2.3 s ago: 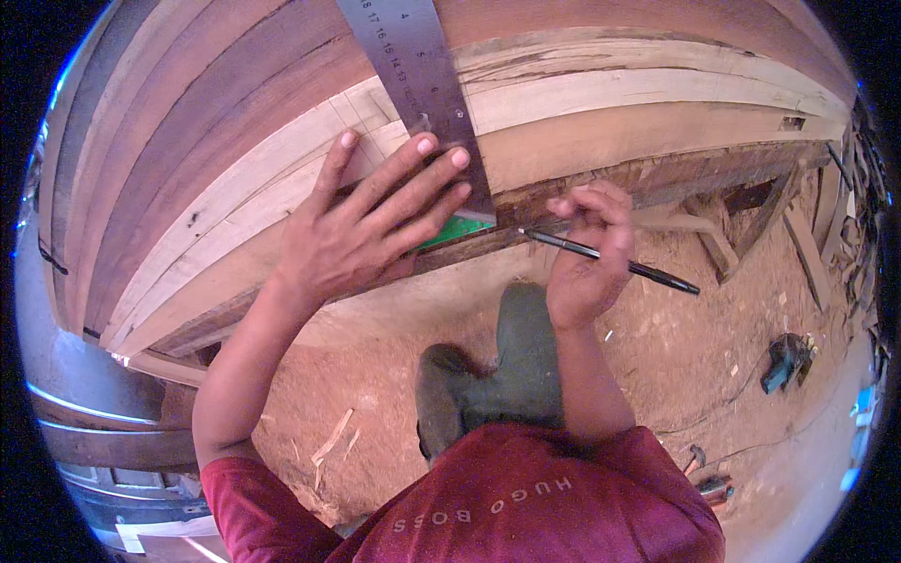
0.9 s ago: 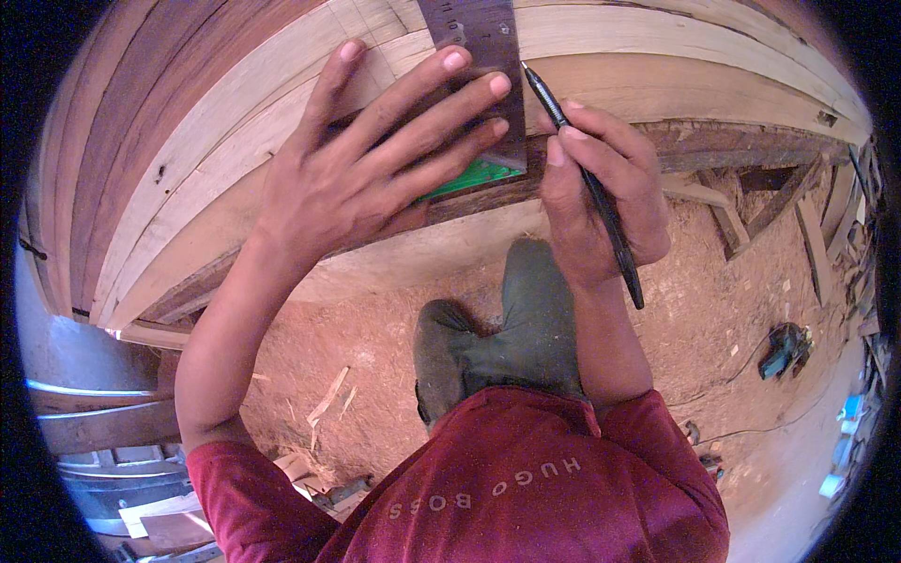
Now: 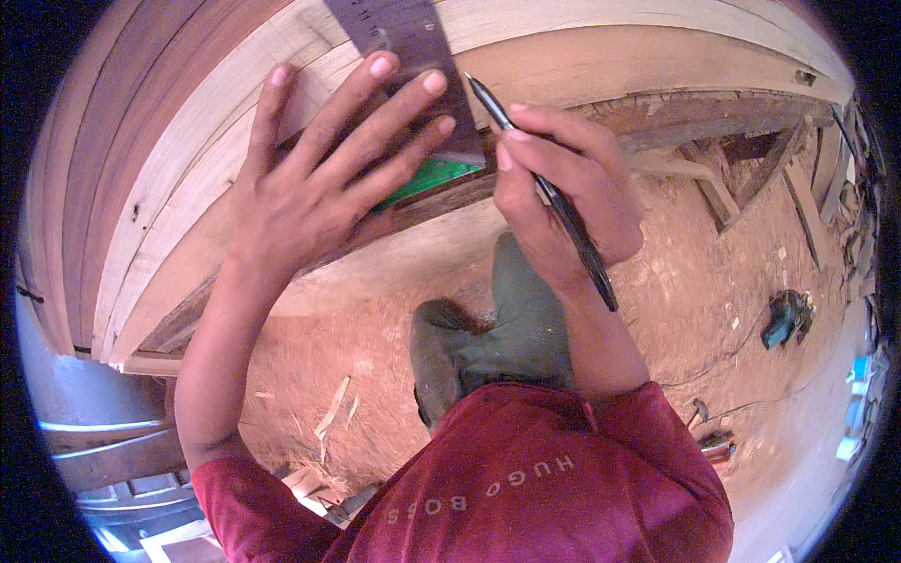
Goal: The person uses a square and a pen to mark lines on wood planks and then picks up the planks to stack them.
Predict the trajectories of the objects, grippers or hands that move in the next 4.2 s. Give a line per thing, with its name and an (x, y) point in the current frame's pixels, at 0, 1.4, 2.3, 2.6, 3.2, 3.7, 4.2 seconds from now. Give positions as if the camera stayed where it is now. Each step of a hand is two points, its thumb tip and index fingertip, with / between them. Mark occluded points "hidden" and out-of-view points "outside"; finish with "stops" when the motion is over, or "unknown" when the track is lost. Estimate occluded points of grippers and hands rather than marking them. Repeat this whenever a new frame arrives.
steel try square with green handle: (415, 63) (419, 59) (498, 332) (402, 337) (416, 417) (374, 554) (155, 524)
black pen: (549, 189) (546, 223) (571, 267) (465, 271) (509, 308) (596, 302) hidden
left hand: (392, 204)/(446, 120) (387, 207)/(451, 120) (461, 388)/(462, 363) (397, 362)/(404, 357) (414, 443)/(413, 434) outside outside
right hand: (506, 149)/(516, 138) (508, 196)/(523, 188) (548, 286)/(545, 292) (466, 295)/(475, 303) (524, 319)/(532, 307) (602, 337)/(621, 309) unknown

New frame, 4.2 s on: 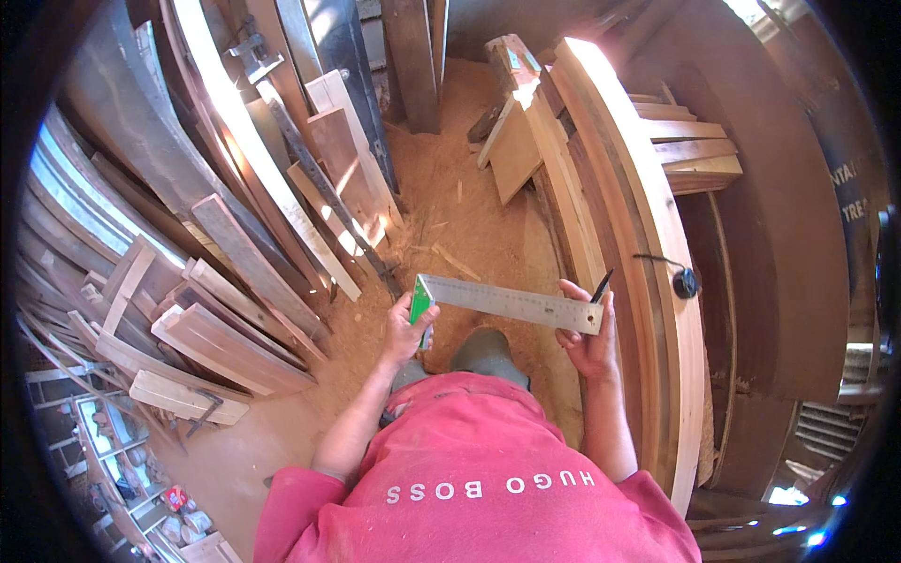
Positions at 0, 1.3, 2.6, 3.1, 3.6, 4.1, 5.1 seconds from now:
steel try square with green handle: (486, 298) (618, 50) (540, 89) (540, 89) (540, 89) (540, 89) (479, 69)
black pen: (600, 290) outside (561, 98) (563, 119) (562, 119) (559, 124) (569, 11)
left hand: (433, 306)/(428, 304) (559, 31)/(561, 53) (528, 132)/(528, 126) (525, 128)/(526, 135) (528, 124)/(528, 132) (526, 126)/(529, 131) (478, 83)/(476, 80)
right hand: (609, 292)/(568, 291) outside (560, 102)/(558, 108) (575, 119)/(573, 126) (578, 121)/(578, 129) (577, 123)/(577, 131) (563, 23)/(562, 28)

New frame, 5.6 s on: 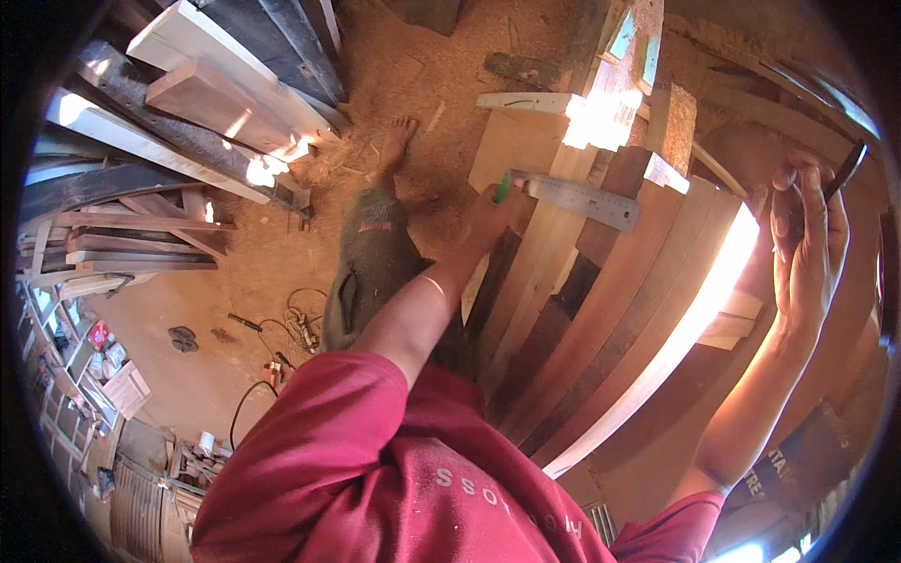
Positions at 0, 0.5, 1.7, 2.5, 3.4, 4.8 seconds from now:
steel try square with green handle: (563, 196) (600, 208) (606, 211) (597, 204) (600, 204) (598, 222)
black pen: (845, 172) outside (527, 38) (534, 137) (542, 139) (546, 108)
left hand: (521, 195)/(506, 193) (560, 192)/(532, 175) (562, 194)/(533, 177) (568, 197)/(534, 177) (571, 197)/(535, 178) (562, 206)/(529, 185)
right hand: (803, 166)/(787, 153) outside/(593, 10) (513, 39)/(534, 41) (539, 139)/(534, 135) (545, 141)/(543, 137) (545, 120)/(545, 109)

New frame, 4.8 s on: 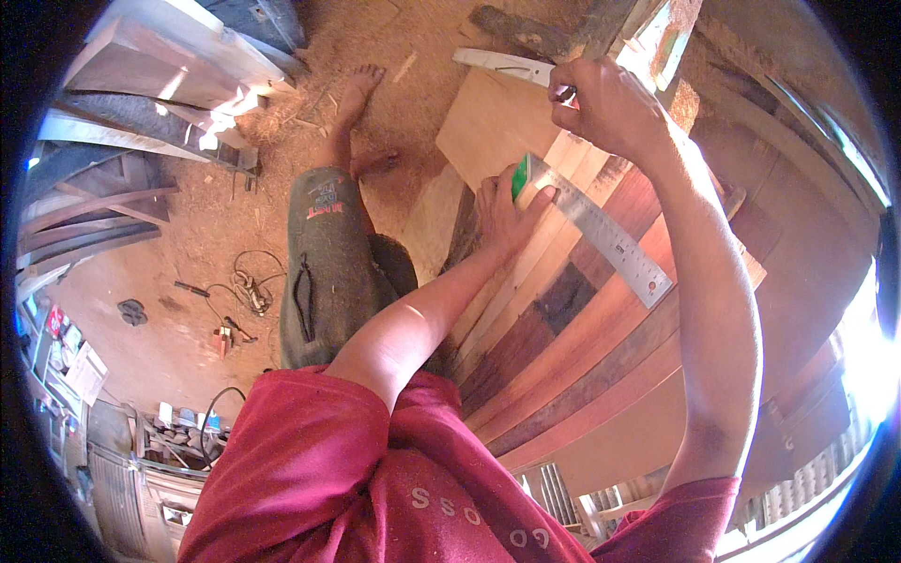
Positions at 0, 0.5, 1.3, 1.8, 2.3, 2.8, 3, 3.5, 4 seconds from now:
steel try square with green handle: (584, 215) (586, 214) (585, 213) (587, 212) (588, 212) (591, 213) (588, 217) (553, 252) (563, 257)
black pen: (566, 96) (565, 96) (549, 111) (533, 135) (532, 135) (569, 155) (575, 119) (549, 105) (547, 114)
left hand: (550, 196)/(515, 165) (547, 193)/(519, 164) (554, 196)/(517, 163) (555, 198)/(517, 164) (553, 196)/(518, 166) (555, 197)/(515, 164) (550, 201)/(516, 169) (525, 235)/(494, 202) (530, 235)/(497, 199)
right hand: (562, 110)/(563, 96) (564, 103)/(564, 91) (556, 121)/(556, 110) (541, 150)/(541, 139) (536, 145)/(537, 134) (578, 174)/(576, 152) (570, 143)/(573, 119) (549, 121)/(549, 101) (538, 123)/(537, 106)

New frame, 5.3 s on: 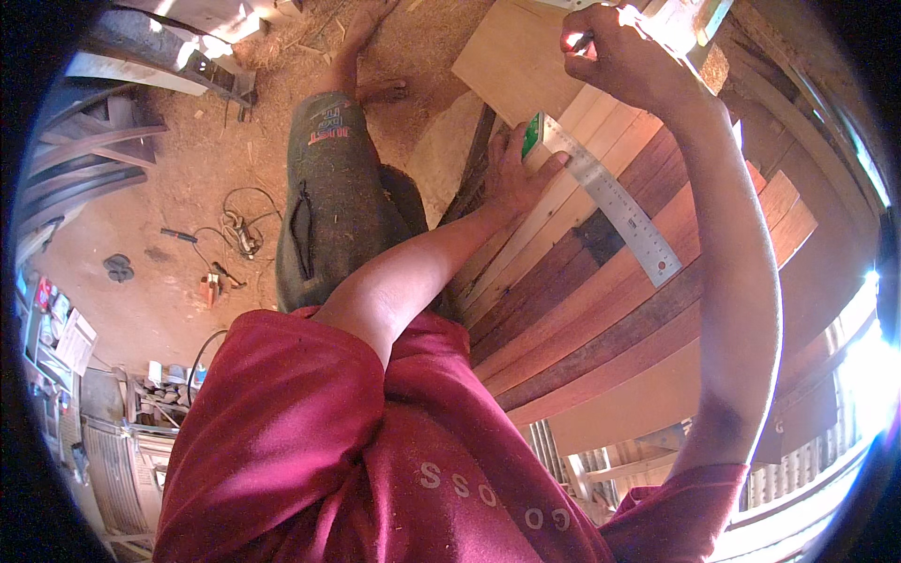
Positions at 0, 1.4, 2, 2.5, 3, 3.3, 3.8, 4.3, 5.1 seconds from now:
black pen: (580, 44) (546, 87) (566, 118) (594, 52) (594, 50) (588, 46) (583, 51) (546, 95) (537, 99)
right hand: (575, 63)/(580, 42) (554, 105)/(555, 94) (574, 133)/(575, 117) (581, 66)/(591, 53) (575, 64)/(584, 50) (570, 62)/(577, 47) (567, 65)/(572, 45) (552, 109)/(551, 100) (545, 108)/(547, 102)

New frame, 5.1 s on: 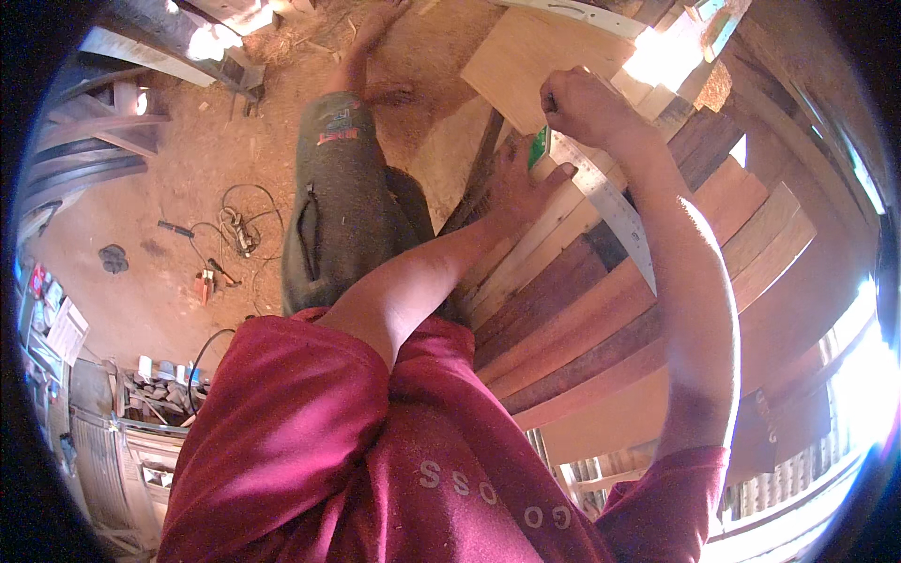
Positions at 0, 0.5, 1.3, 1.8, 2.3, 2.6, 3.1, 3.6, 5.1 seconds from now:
steel try square with green handle: (604, 194) (603, 194) (597, 194) (330, 62) (327, 231) (338, 318) (359, 413) (277, 382) (266, 376)
black pen: (549, 104) (567, 116) hidden hidden hidden hidden hidden hidden (255, 369)
black tape measure with strap: hidden hidden hidden (487, 453) (487, 453) (487, 453) (487, 453) (489, 436) (495, 430)
left hand: (571, 171)/(540, 132) (570, 170)/(538, 130) (555, 165)/(522, 131) (327, 88)/(331, 43) (445, 218)/(458, 197) (441, 294)/(435, 271) (375, 456)/(376, 441) (475, 434)/(507, 440) (465, 427)/(482, 419)
right hand: (557, 113)/(558, 108) (576, 130)/(574, 120) (659, 136)/(663, 128) (721, 462)/(733, 456) (392, 330)/(384, 319) (351, 331)/(340, 319) (325, 397)/(330, 392) (278, 395)/(276, 386) (257, 370)/(253, 367)

